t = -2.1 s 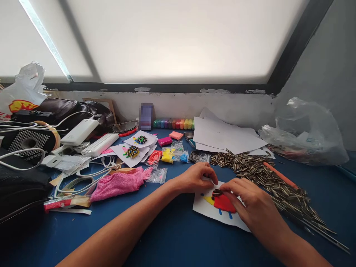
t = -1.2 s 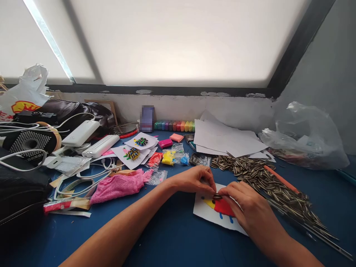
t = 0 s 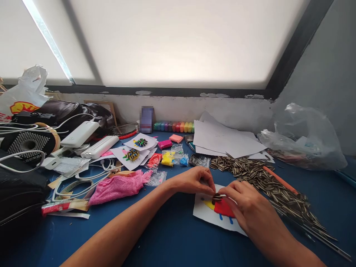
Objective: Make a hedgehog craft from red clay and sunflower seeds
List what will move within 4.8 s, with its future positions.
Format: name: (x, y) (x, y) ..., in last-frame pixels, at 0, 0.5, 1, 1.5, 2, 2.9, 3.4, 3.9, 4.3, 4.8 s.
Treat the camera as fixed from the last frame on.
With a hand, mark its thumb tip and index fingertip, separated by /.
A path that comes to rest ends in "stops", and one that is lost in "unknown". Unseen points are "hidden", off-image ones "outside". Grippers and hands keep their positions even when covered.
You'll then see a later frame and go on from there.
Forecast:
left hand: (215, 195)/(215, 195) (217, 193)/(219, 195) (216, 193)/(218, 194) (213, 172)/(218, 162) (213, 182)/(215, 164) (213, 187)/(215, 166) stops
right hand: (227, 194)/(219, 198) (237, 190)/(230, 193) (227, 199)/(214, 187) (232, 194)/(221, 184) (229, 198)/(218, 190) (233, 198)/(226, 200) (232, 199)/(223, 199) (233, 202)/(220, 194) stops

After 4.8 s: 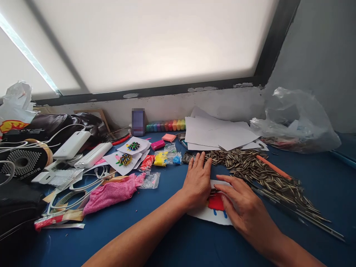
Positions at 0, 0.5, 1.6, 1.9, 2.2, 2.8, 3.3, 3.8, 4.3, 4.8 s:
striped sunflower seed: hidden hidden hidden hidden (229, 181) (226, 184) (218, 188) stops
left hand: (209, 181)/(211, 159) (201, 164)/(211, 156) (209, 181)/(206, 180) (208, 179)/(205, 180) (206, 177)/(206, 178) (208, 177)/(213, 180) (208, 177)/(213, 180) (206, 178)/(215, 182) (205, 178)/(216, 184) (204, 179)/(216, 185)
right hand: (224, 195)/(212, 187) (227, 189)/(218, 187) (211, 165)/(210, 156) (224, 168)/(224, 172) (234, 179)/(227, 184) (228, 186)/(221, 190) (225, 190)/(220, 194) (224, 187)/(222, 192) stops

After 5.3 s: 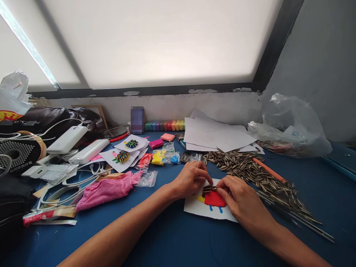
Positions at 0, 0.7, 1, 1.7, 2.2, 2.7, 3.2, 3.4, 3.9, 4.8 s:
striped sunflower seed: hidden hidden hidden hidden hidden (230, 181) (221, 184) (219, 190) (214, 189) (211, 190)
right hand: (220, 186)/(218, 194) (219, 187)/(218, 195) (224, 182)/(219, 185) (224, 170)/(221, 168) (223, 165)/(221, 169) (228, 181)/(222, 177) (224, 186)/(215, 187) (223, 190)/(220, 196) (221, 190)/(217, 195) (217, 189)/(213, 196)

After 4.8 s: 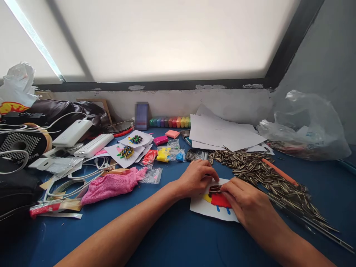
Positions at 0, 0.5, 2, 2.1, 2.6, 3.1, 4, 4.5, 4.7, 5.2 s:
right hand: (225, 190)/(220, 197) (224, 189)/(221, 196) (224, 181)/(220, 189) (224, 183)/(219, 188) (225, 183)/(220, 188) (223, 181)/(220, 185) (228, 184)/(224, 190) (225, 184)/(220, 189) stops

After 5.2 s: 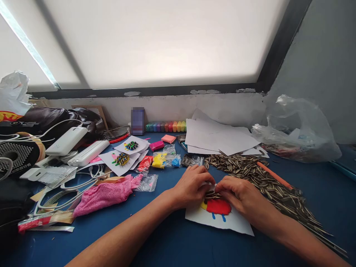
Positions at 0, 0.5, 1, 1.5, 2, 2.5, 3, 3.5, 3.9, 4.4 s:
striped sunflower seed: hidden hidden hidden hidden hidden hidden hidden hidden (232, 178) (219, 201)
right hand: (219, 189)/(215, 197) (218, 189)/(214, 198) (219, 189)/(215, 196) (220, 190)/(215, 198) (222, 188)/(214, 194) (225, 185)/(218, 190) (242, 173)/(235, 174) (231, 175)/(229, 179) (236, 177)/(228, 177) (225, 202)/(219, 208)

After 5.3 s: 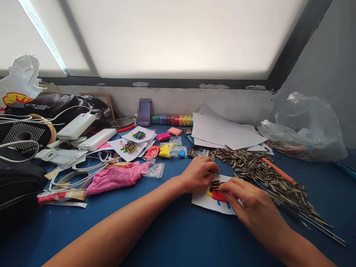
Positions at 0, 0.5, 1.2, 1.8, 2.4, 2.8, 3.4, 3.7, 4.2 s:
striped sunflower seed: hidden hidden hidden hidden (243, 173) (229, 191) (222, 189) stops
right hand: (223, 190)/(219, 197) (221, 190)/(218, 199) (221, 190)/(221, 196) (252, 171)/(248, 175) (247, 171)/(242, 173) (233, 190)/(230, 197) (229, 189)/(225, 195) (226, 189)/(224, 197) (226, 189)/(226, 199)

